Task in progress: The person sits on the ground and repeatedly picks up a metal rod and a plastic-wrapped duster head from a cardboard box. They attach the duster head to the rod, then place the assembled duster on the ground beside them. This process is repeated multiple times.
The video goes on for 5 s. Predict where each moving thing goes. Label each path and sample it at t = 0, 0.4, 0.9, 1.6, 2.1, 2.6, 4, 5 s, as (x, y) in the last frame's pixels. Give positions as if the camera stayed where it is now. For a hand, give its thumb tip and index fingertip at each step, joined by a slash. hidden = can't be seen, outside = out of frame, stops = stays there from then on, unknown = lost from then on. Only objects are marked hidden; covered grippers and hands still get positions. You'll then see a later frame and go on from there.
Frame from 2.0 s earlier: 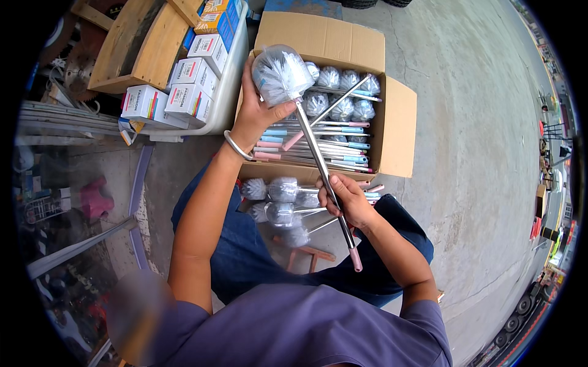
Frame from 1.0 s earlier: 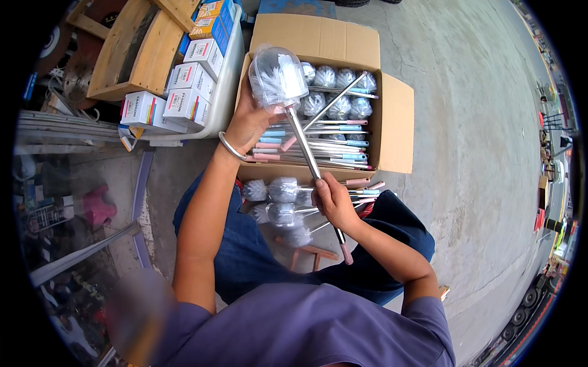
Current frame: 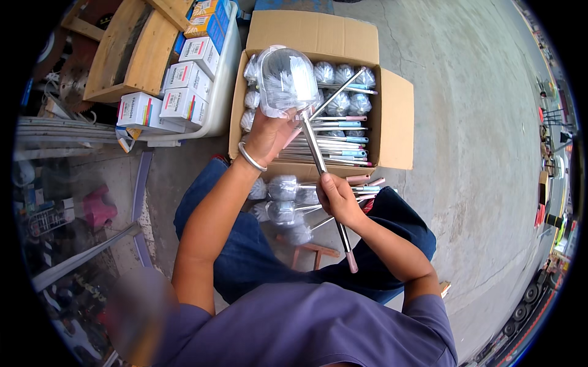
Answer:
plastic-wrapped white duster head: (288, 81) (278, 76) (288, 81) (274, 73) (279, 72) (276, 71) (268, 84) (159, 82)
metal rod with pink tip: (328, 188) (331, 165) (330, 184) (325, 190) (322, 187) (322, 180) (320, 187) (274, 140)
left hand: (292, 111)/(295, 88) (287, 104)/(290, 88) (290, 111)/(303, 98) (280, 102)/(293, 92) (280, 104)/(298, 94) (288, 101)/(300, 94) (261, 84)/(264, 72) (185, 71)/(193, 98)
right hand: (326, 174)/(324, 193) (326, 168)/(329, 180) (327, 170)/(328, 190) (330, 168)/(331, 200) (328, 171)/(326, 198) (329, 168)/(328, 189) (324, 170)/(326, 195) (337, 180)/(352, 189)

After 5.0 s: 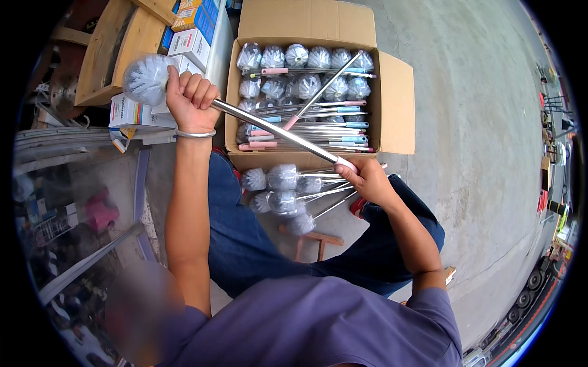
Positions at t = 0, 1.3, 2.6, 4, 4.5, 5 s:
plastic-wrapped white duster head: (150, 80) (267, 230) stops
metal rod with pink tip: (271, 129) (312, 210) stops
metal rod with pink tip: (322, 91) (322, 91) (390, 113) (338, 77) (347, 72) (335, 90)
plastic-wrapped white duster head: (309, 86) (309, 86) (310, 85) (324, 122) (323, 122) (233, 68)
left hand: (171, 66)/(181, 92) (236, 77)/(241, 74) (316, 95)/(288, 77) (327, 142)/(308, 105) (329, 140)/(306, 91) (213, 59)/(233, 51)
right hand: (336, 168)/(352, 177) (304, 125)/(312, 114) (376, 142)/(378, 131) (325, 149)/(345, 113) (330, 148)/(344, 115) (355, 149)/(354, 134)

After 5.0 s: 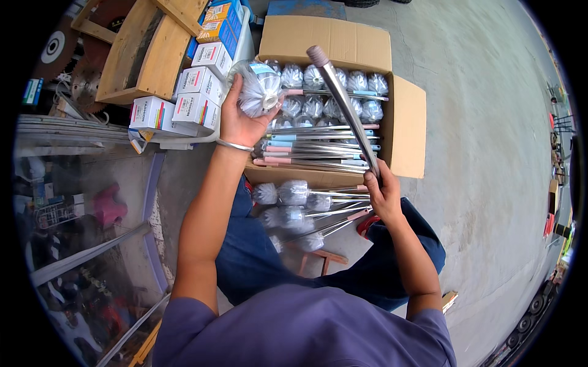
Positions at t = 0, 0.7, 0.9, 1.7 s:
metal rod with pink tip: (350, 115) (322, 149) (322, 179) (327, 165)
plastic-wrapped white duster head: (255, 87) (241, 77) (246, 76) (252, 76)
left hand: (237, 76)/(256, 70) (222, 69)/(228, 59) (226, 69)/(238, 60) (242, 67)/(232, 59)
right hand: (365, 172)/(365, 158) (351, 187)/(351, 178) (346, 194)/(332, 207) (344, 188)/(347, 188)

